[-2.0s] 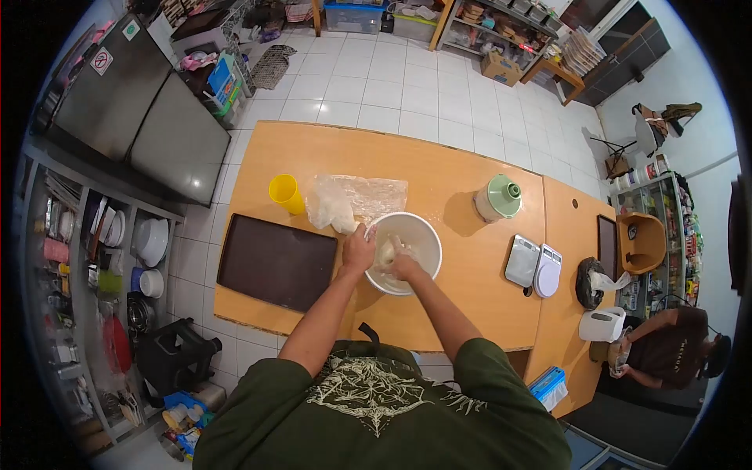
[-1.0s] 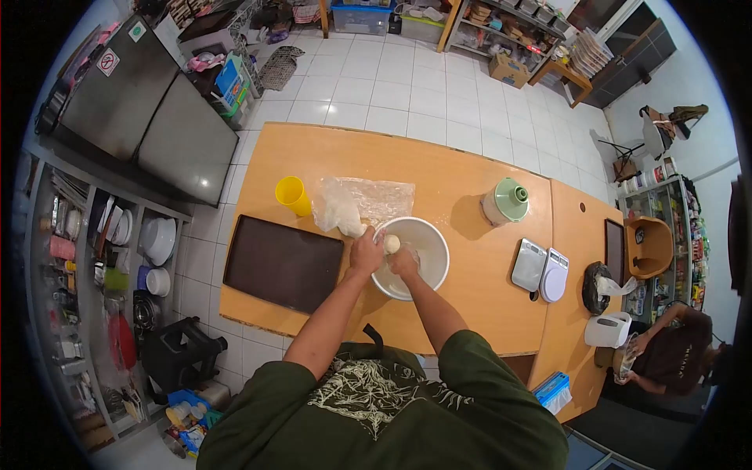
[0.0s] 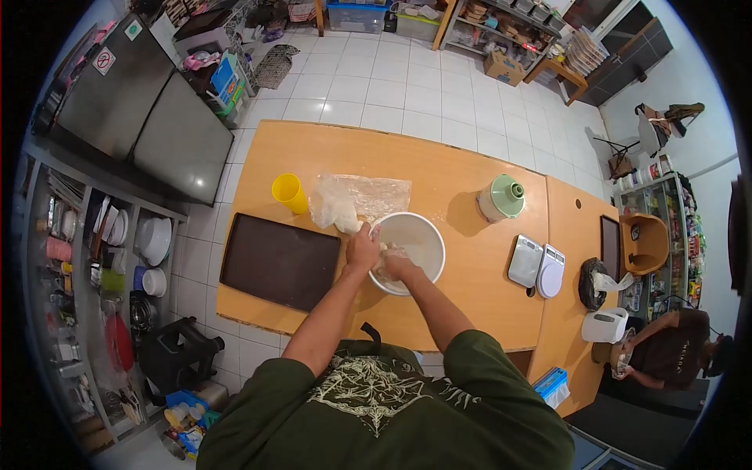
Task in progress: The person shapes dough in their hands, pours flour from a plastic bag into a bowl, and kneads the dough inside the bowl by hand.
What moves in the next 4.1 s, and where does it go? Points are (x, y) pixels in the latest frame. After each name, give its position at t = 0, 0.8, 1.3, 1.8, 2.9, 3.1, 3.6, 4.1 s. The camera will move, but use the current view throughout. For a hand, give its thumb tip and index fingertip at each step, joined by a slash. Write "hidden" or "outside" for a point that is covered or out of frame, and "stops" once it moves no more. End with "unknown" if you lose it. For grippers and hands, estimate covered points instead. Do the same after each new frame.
pale dough lump: (387, 261) (405, 241) (393, 246) (403, 263) (414, 260) (407, 270) (389, 271) (391, 253)
right hand: (378, 269)/(378, 249) (402, 230)/(408, 231) (384, 248)/(381, 229) (392, 274)/(391, 266) (408, 250)/(411, 250) (407, 258)/(410, 264) (394, 261)/(391, 268) (397, 241)/(379, 249)

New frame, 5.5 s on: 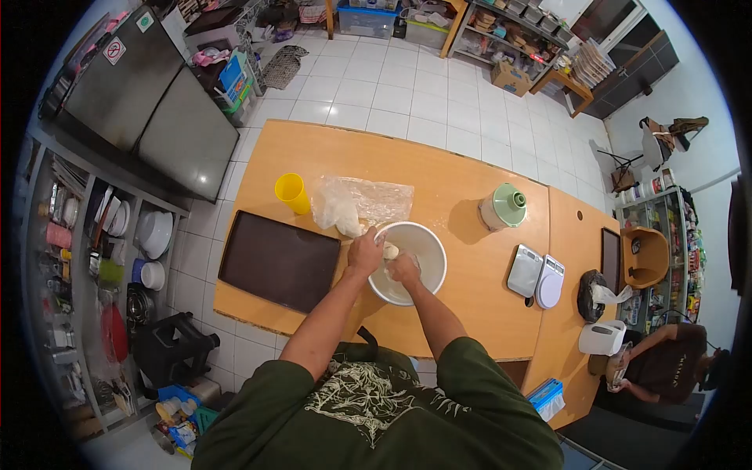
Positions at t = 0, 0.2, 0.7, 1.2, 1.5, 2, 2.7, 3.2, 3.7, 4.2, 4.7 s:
pale dough lump: (391, 253) (393, 253) (388, 257) (396, 257) (398, 263) (398, 271) (401, 259) (395, 260) (394, 267) (394, 267) (394, 258)
right hand: (388, 259)/(395, 252) (390, 262)/(394, 259) (386, 264)/(391, 256) (384, 272)/(385, 250) (406, 266)/(400, 252) (399, 253)/(401, 248) (383, 241)/(377, 249) (400, 234)/(395, 239) (395, 272)/(404, 277) (386, 254)/(390, 265) (408, 236)/(408, 243)

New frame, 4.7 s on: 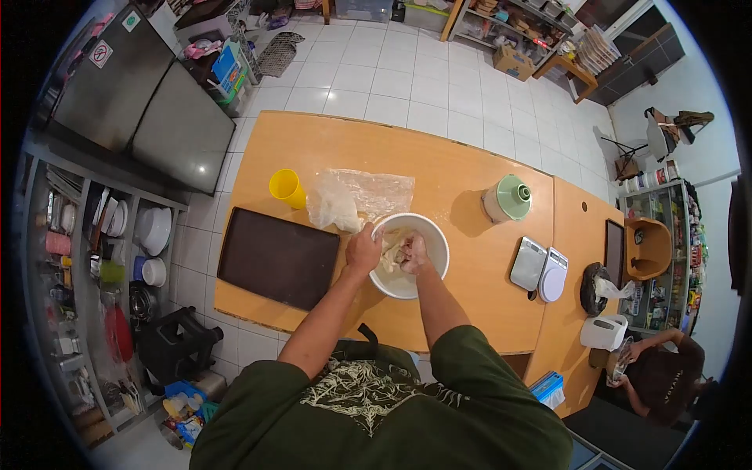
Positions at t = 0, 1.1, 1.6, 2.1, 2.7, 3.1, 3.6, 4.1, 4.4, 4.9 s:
pale dough lump: (395, 254) (405, 251) (402, 253) (397, 259) (394, 255) (395, 257) (390, 274) (392, 266) stops
right hand: (409, 230)/(409, 238) (379, 234)/(369, 238) (387, 227)/(382, 239) (385, 238)/(387, 253) (387, 232)/(379, 240) (402, 236)/(407, 233) (390, 277)/(397, 274) (373, 264)/(381, 278) (377, 255)/(384, 266) (411, 256)/(415, 254)

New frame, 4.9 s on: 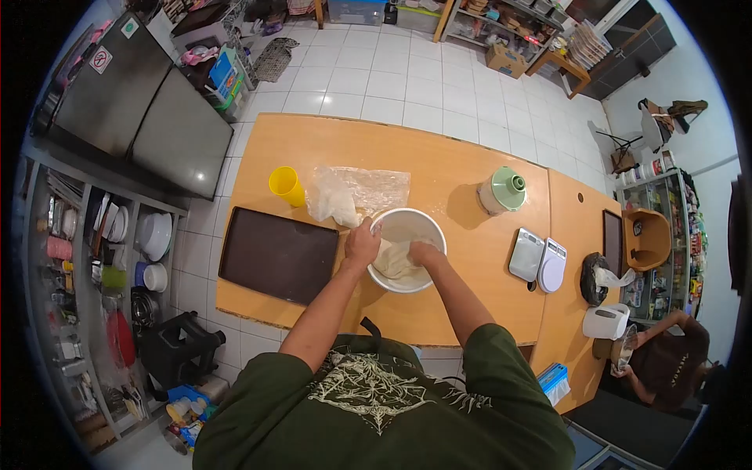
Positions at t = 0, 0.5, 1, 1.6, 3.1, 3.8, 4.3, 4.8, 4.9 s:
pale dough lump: (396, 260) (390, 260) (387, 254) (391, 247) (393, 249) (395, 247) (398, 246) (389, 250) (388, 246)
right hand: (409, 249)/(413, 246) (394, 251)/(401, 261) (378, 251)/(386, 257) (377, 232)/(384, 237) (395, 221)/(383, 225) (377, 263)/(381, 267) (373, 240)/(365, 247) (384, 237)/(385, 250) (387, 249)/(394, 255)

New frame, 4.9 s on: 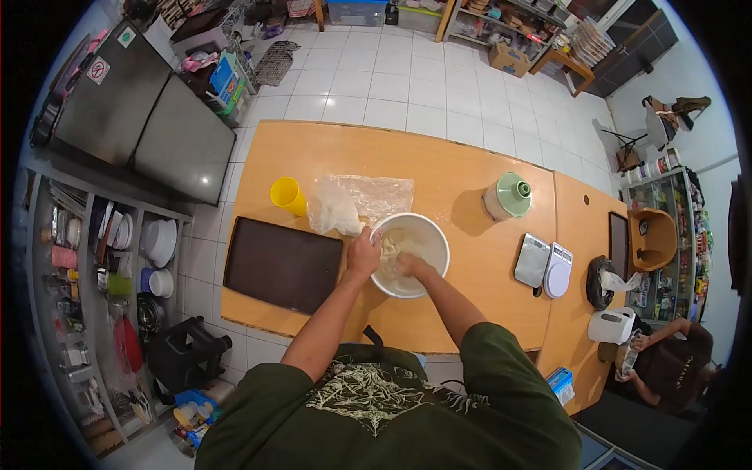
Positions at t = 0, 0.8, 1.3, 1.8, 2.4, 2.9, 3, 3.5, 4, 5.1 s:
right hand: (391, 257)/(398, 263) (387, 235)/(379, 244) (401, 227)/(404, 226) (381, 271)/(387, 267) (374, 258)/(378, 254) (377, 265)/(381, 279) (372, 264)/(377, 278) (376, 262)/(381, 273) (400, 235)/(395, 250) (375, 257)/(373, 267)

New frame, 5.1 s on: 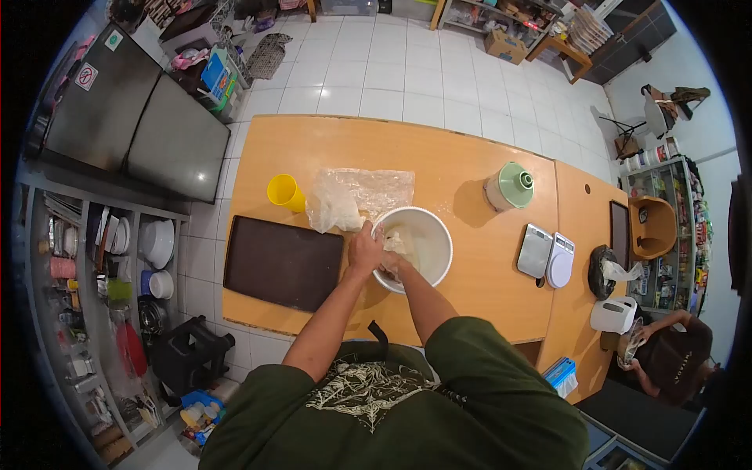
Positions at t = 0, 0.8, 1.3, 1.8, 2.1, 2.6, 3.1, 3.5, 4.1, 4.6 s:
pale dough lump: (398, 249) (400, 248) (402, 247) (399, 255) (401, 262) (400, 270) (400, 266) (393, 263) (400, 268) (393, 256)
right hand: (377, 252)/(375, 261) (382, 222)/(371, 228) (388, 221)/(377, 224) (395, 231)/(408, 215) (401, 255)/(403, 233) (407, 277)/(408, 272) (386, 271)/(396, 270) (374, 255)/(379, 265) (413, 228)/(403, 230) (384, 270)/(394, 270)

